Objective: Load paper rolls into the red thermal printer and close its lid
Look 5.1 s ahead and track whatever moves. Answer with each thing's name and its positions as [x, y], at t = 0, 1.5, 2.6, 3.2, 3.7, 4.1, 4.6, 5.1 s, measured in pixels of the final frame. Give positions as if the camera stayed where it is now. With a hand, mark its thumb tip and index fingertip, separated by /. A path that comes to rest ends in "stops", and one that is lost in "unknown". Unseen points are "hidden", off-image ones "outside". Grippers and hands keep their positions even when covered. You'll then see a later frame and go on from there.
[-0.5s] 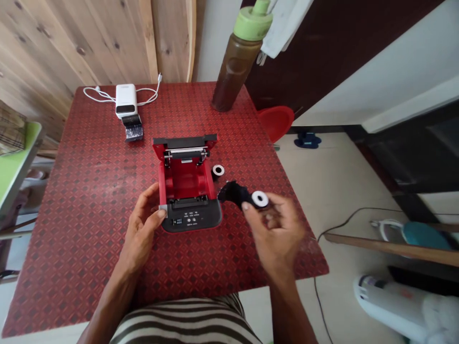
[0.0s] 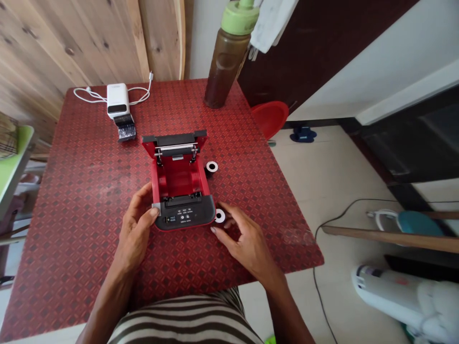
black paper roll with white end: [211, 169] [176, 182] [175, 185] [178, 186] [177, 184] [178, 185] [177, 186] hidden
left hand: [155, 204]/[154, 184] [159, 206]/[157, 187] [159, 205]/[157, 187] [159, 204]/[158, 186] [159, 205]/[157, 186] [159, 205]/[158, 187] [133, 138]/[153, 138] [163, 191]/[156, 171]
right hand: [219, 225]/[216, 207] [188, 184]/[179, 188] [183, 192]/[186, 207] [186, 190]/[190, 205] [188, 189]/[191, 204] [186, 192]/[189, 204] [200, 203]/[188, 207] [198, 205]/[185, 208]

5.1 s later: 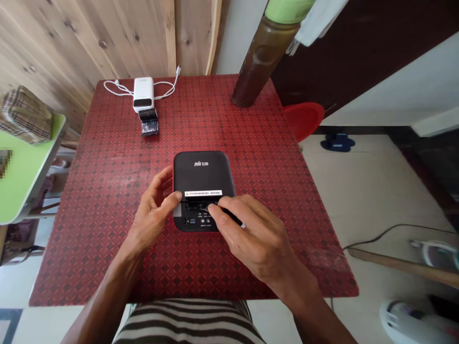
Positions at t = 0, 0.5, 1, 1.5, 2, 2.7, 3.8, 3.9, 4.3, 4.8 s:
black paper roll with white end: hidden hidden hidden hidden [200, 173] [195, 181] [238, 172] [236, 175] stops
left hand: [184, 190]/[177, 169] [184, 190]/[177, 169] [179, 205]/[176, 182] [181, 205]/[175, 182] [177, 205]/[174, 182] [173, 205]/[174, 184] stops
right hand: [221, 210]/[206, 211] [216, 208]/[208, 192] [223, 229]/[238, 198] [218, 229]/[244, 193] [236, 207]/[240, 187] [200, 186]/[193, 183] [224, 173]/[234, 174] [222, 177]/[231, 178] [241, 191]/[241, 179] [236, 224]/[235, 216]

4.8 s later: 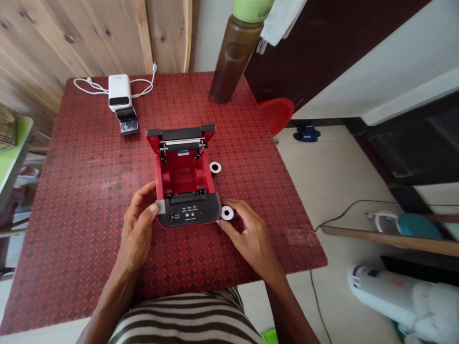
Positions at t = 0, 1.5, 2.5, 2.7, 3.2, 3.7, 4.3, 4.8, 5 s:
black paper roll with white end: [227, 214] [182, 182] [181, 180] [183, 189] hidden hidden hidden [183, 180] [183, 180]
left hand: [157, 200]/[157, 183] [158, 203]/[158, 184] [141, 133]/[150, 124] [149, 147]/[161, 159] [167, 186]/[159, 166] [164, 187]/[158, 168] [161, 199]/[157, 176] stops
right hand: [221, 215]/[219, 208] [186, 175]/[183, 179] [194, 194]/[190, 208] [206, 202]/[193, 212] [199, 201]/[188, 185] [201, 201]/[197, 181] [206, 221]/[218, 194] [204, 220]/[217, 192] [217, 214]/[223, 187]

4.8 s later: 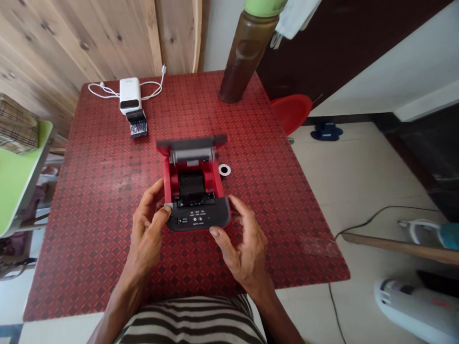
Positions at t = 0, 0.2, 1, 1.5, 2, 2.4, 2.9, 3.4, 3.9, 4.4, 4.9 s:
black paper roll with white end: [191, 184] [191, 184] [186, 181] [262, 206] [232, 210] stops
black paper roll with white end: [224, 171] [224, 171] [224, 171] [224, 171] [224, 171] [225, 172] [273, 183] [187, 181] stops
right hand: [212, 226]/[226, 197] [226, 220]/[233, 192] [189, 177]/[182, 178] [255, 212]/[255, 200] [239, 220]/[227, 200] [220, 181]/[220, 170] [259, 195]/[259, 178] [203, 183]/[191, 186] [194, 179]/[189, 181] [197, 192]/[192, 204] [203, 190]/[198, 207]

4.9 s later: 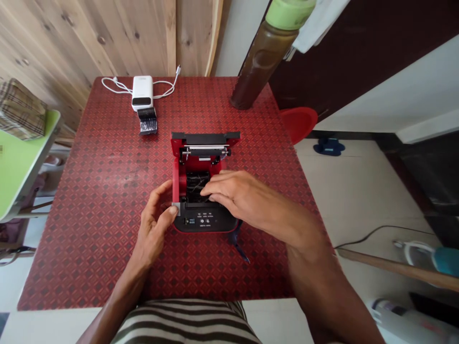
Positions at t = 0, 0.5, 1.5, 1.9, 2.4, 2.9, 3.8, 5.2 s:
black paper roll with white end: [197, 183] [200, 185] hidden hidden hidden [201, 187] [196, 182] [233, 177]
left hand: [175, 204]/[173, 182] [164, 162]/[164, 146] [186, 188]/[181, 168] [174, 194]/[174, 174] [178, 201]/[176, 180] [178, 202]/[175, 180] [179, 203]/[176, 180] [173, 203]/[173, 182]
right hand: [211, 192]/[205, 209] [222, 199]/[208, 206] [213, 206]/[207, 188] [249, 209]/[247, 189] [239, 217]/[238, 200] [237, 218]/[238, 199] [198, 180]/[190, 182] [232, 186]/[230, 171]

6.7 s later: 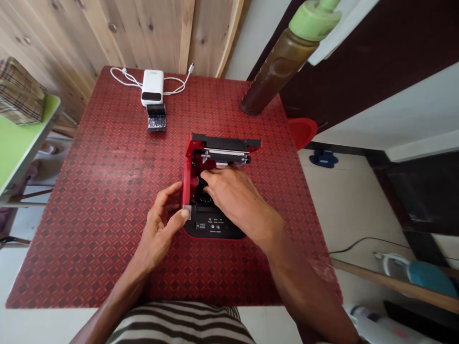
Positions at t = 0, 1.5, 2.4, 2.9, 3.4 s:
black paper roll with white end: [204, 187] [214, 192] hidden hidden hidden
right hand: [209, 180]/[201, 186] [233, 208]/[221, 218] [224, 218]/[224, 195] [235, 235]/[258, 209] [224, 236]/[250, 209]

